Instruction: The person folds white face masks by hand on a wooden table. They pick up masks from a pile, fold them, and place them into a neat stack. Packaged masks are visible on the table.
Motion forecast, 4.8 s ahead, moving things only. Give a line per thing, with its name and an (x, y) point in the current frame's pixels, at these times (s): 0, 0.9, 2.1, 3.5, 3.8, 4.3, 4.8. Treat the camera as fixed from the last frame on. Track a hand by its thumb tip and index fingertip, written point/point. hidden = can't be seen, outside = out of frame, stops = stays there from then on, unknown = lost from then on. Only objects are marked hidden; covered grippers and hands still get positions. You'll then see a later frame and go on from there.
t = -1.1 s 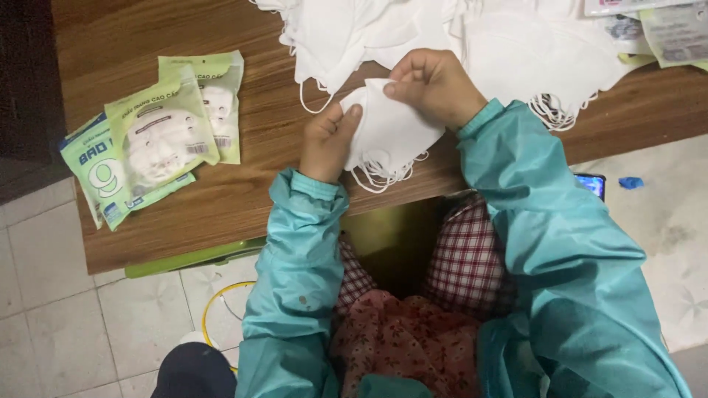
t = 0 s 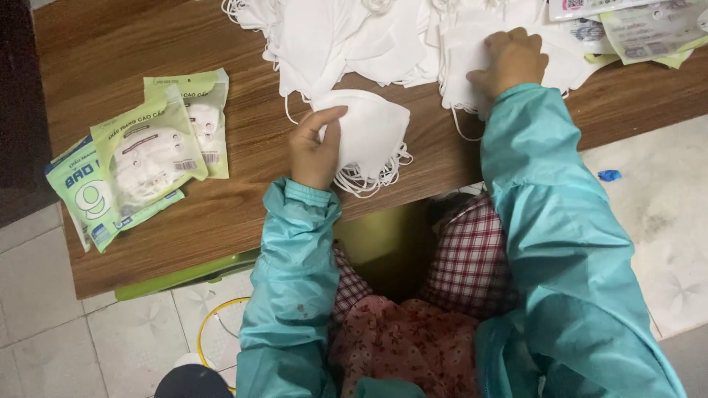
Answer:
stack of folded white masks: (368, 142) (367, 140) (358, 138) (358, 140) (353, 134) (360, 139) (363, 133)
white face mask: (473, 69) (453, 73) (348, 113) hidden hidden hidden hidden
white face mask: hidden hidden (414, 74) (345, 87) (382, 60) (353, 106) (362, 111)
left hand: (336, 120)/(344, 110) (341, 115)/(344, 107) (318, 106)/(319, 103) (310, 103)/(310, 99) (298, 100)/(298, 95) (329, 111)/(330, 102) (326, 106)/(326, 113)
right hand: (470, 75)/(490, 42) (476, 48)/(484, 46) (444, 61)/(450, 48) (373, 80)/(387, 83) (408, 43)/(414, 26) (344, 112)/(345, 63) (441, 36)/(445, 20)

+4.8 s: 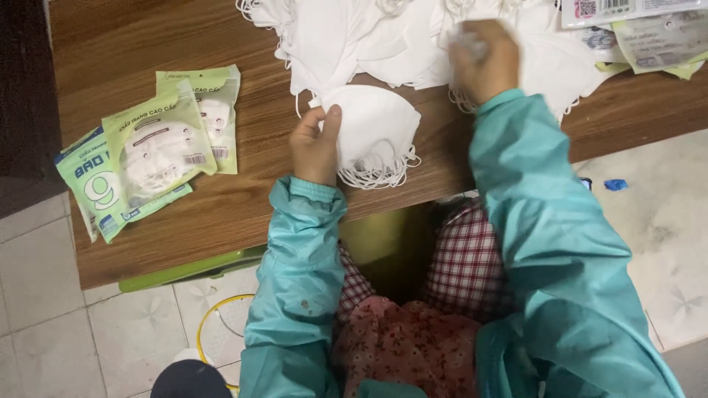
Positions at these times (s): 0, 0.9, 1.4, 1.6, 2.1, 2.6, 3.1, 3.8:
white face mask: hidden (473, 63) (382, 118) (374, 125) (371, 121) (371, 121) hidden hidden
white face mask: hidden hidden hidden hidden (466, 70) (432, 54) (379, 130) (377, 129)
white face mask: hidden hidden hidden hidden hidden hidden (468, 58) (461, 74)
left hand: (337, 110)/(337, 117) (338, 110)/(336, 110) (339, 105)/(347, 100) (344, 111)/(347, 105) (339, 108)/(343, 103) (335, 106)/(344, 113) (347, 105)/(355, 107) (345, 109)/(354, 120)
right hand: (455, 43)/(460, 27) (511, 38)/(510, 31) (405, 90)/(409, 91) (398, 89)/(400, 85) (490, 74)/(502, 52) (463, 45)/(472, 35) (388, 110)/(383, 107) (465, 84)/(484, 68)

